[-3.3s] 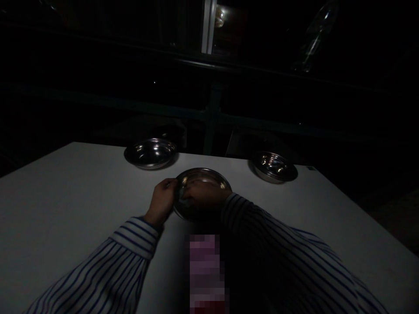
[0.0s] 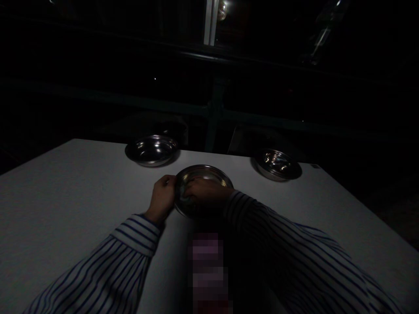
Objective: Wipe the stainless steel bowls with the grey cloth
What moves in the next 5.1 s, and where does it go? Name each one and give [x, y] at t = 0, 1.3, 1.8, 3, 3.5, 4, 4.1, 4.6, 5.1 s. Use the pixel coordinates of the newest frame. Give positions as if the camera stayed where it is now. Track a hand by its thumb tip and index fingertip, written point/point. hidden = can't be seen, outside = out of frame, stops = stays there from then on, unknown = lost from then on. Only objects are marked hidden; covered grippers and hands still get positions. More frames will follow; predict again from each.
grey cloth: [187, 196] [198, 189] [192, 194] [194, 190] [192, 193] [198, 190] [199, 190] [191, 193] [190, 195]
right hand: [190, 200]/[185, 202] [205, 185]/[198, 188] [198, 207]/[191, 209] [200, 186]/[194, 188] [196, 207]/[189, 207] [203, 185]/[203, 184] [203, 185]/[203, 186] [193, 190]/[190, 192] [189, 207]/[185, 206]

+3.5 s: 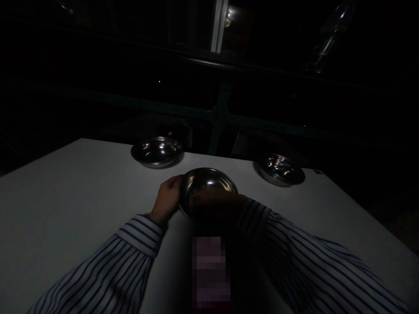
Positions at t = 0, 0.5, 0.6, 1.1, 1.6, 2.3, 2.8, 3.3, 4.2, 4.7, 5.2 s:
grey cloth: [195, 195] [201, 192] [202, 192] [194, 195] [193, 197] [200, 192] [188, 200] [193, 198] [201, 194] [193, 194] [191, 197]
left hand: [183, 179]/[188, 177] [183, 180]/[187, 177] [181, 181]/[187, 179] [182, 179]/[186, 181] [181, 180]/[187, 178] [179, 178]/[181, 186] [179, 180]/[184, 180] [180, 180]/[185, 179] [181, 179]/[184, 179] [177, 178]/[181, 178] [179, 177]/[181, 178]
right hand: [199, 209]/[192, 209] [207, 187]/[206, 187] [206, 187]/[206, 188] [197, 193]/[193, 194] [193, 209]/[188, 208] [202, 187]/[202, 189] [193, 209]/[188, 210] unknown

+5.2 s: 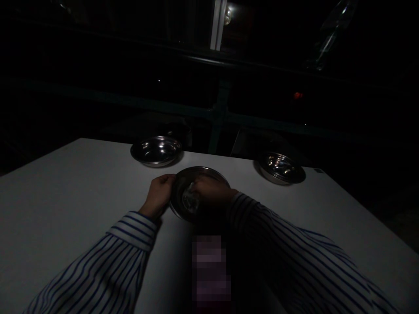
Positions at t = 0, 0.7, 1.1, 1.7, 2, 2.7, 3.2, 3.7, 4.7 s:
grey cloth: [191, 196] [190, 194] [184, 201] [189, 197] [195, 193] [192, 193] [182, 200] [182, 198] [195, 194]
right hand: [195, 195]/[193, 197] [194, 191]/[193, 193] [188, 208]/[184, 207] [200, 208]/[193, 209] [203, 192]/[199, 193] [197, 186]/[195, 188] [187, 205]/[183, 208] [184, 194]/[181, 195] [207, 197]/[202, 197]

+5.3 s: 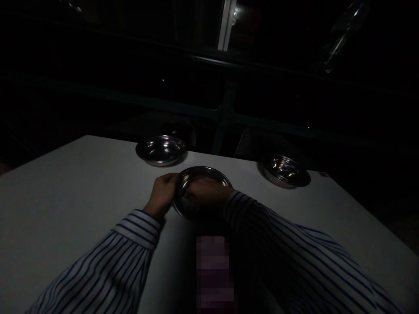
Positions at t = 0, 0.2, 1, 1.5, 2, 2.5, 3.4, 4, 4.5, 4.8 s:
grey cloth: [189, 200] [191, 195] [185, 199] [190, 199] [185, 197] [193, 194] [194, 193] [191, 194] [188, 195] [185, 196]
right hand: [193, 198]/[187, 198] [196, 190]/[193, 192] [187, 197]/[182, 199] [199, 213]/[192, 219] [184, 192]/[180, 191] [198, 187]/[196, 187] [200, 187]/[197, 187] unknown

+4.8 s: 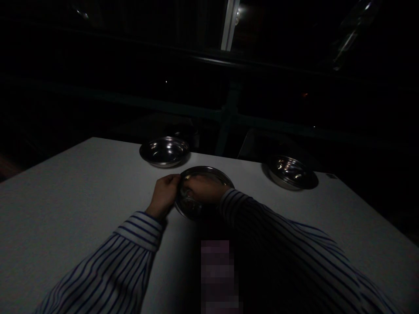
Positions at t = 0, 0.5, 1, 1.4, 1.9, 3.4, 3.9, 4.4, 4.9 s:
grey cloth: [188, 197] [196, 197] [192, 198] [194, 198] [195, 196] [198, 196] [198, 194] stops
right hand: [189, 192]/[184, 193] [207, 208]/[200, 210] [198, 206]/[192, 207] [196, 197]/[193, 197] [198, 195]/[195, 197] [201, 192]/[199, 193] [200, 193]/[198, 194] unknown

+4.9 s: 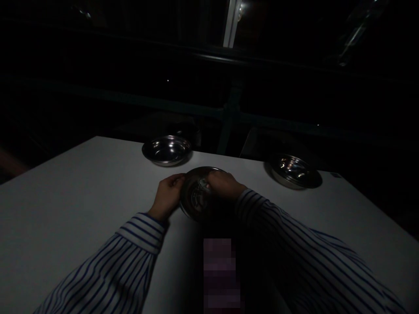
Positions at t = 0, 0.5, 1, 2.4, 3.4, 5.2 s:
grey cloth: [203, 192] [198, 195] [200, 196] [195, 194] hidden [196, 197]
right hand: [207, 187]/[207, 187] [206, 200]/[199, 200] [206, 191]/[203, 192] [201, 209]/[196, 212] unknown

